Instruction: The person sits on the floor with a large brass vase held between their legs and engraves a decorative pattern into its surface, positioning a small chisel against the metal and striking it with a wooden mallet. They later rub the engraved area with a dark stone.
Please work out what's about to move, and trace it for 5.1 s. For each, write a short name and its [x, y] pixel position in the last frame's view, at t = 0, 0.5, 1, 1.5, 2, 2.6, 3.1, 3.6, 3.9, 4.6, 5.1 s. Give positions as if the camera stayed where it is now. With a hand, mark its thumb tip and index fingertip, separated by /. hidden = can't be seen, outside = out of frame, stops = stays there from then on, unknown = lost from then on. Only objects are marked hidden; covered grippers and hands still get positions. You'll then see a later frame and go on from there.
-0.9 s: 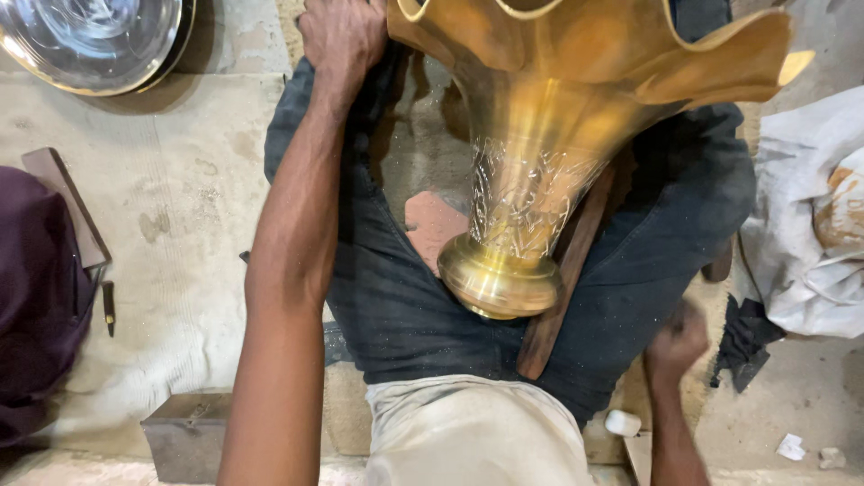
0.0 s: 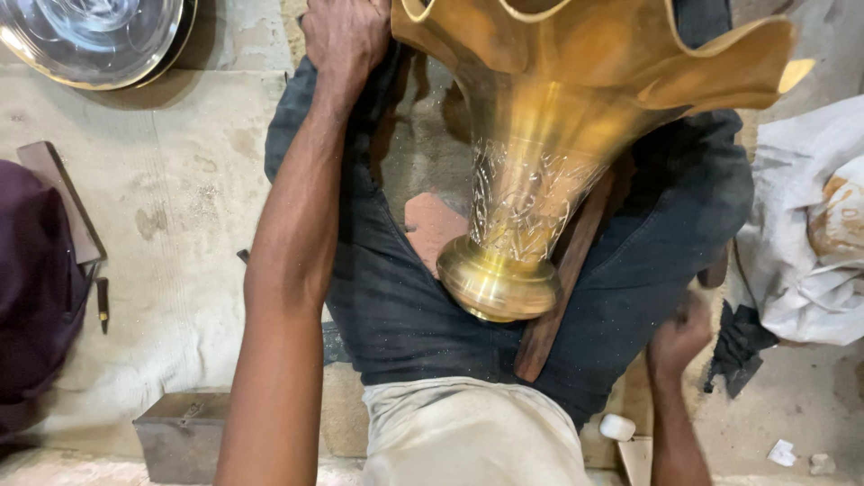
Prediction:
small metal engraving chisel: hidden hidden hidden hidden [683, 309] [658, 350] [615, 329] [528, 286] [522, 287] hidden hidden
right hand: [668, 313]/[667, 299] [666, 321]/[664, 306] [667, 323]/[665, 304] [673, 321]/[673, 302] [675, 313]/[674, 295] [663, 328]/[660, 309] [673, 330]/[663, 309] [559, 292]/[538, 284] [552, 292]/[527, 281] [660, 318]/[677, 320] [701, 318]/[695, 329]

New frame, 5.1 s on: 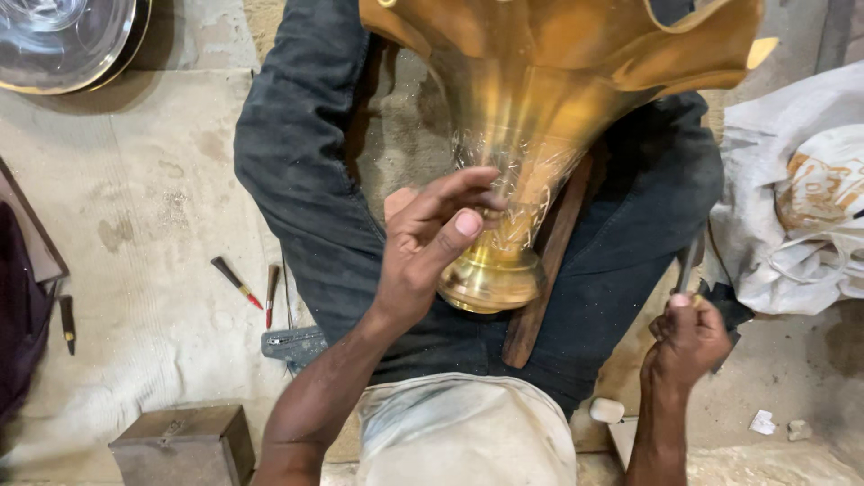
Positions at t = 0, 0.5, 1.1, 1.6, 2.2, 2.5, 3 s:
dark gray sharpening stone: [689, 267] [503, 229] [491, 234] stops
small metal engraving chisel: hidden [550, 287] [532, 280] [535, 278] [537, 270] [535, 268] [535, 263]
left hand: [472, 218]/[488, 175] [452, 150]/[523, 176] [461, 169]/[505, 171] [470, 168]/[508, 173] stops
right hand: [679, 297]/[674, 308] [496, 292]/[545, 248] [527, 275]/[529, 257] [526, 271]/[522, 254] [526, 262]/[522, 247] [526, 262]/[523, 247] [524, 256]/[519, 241]

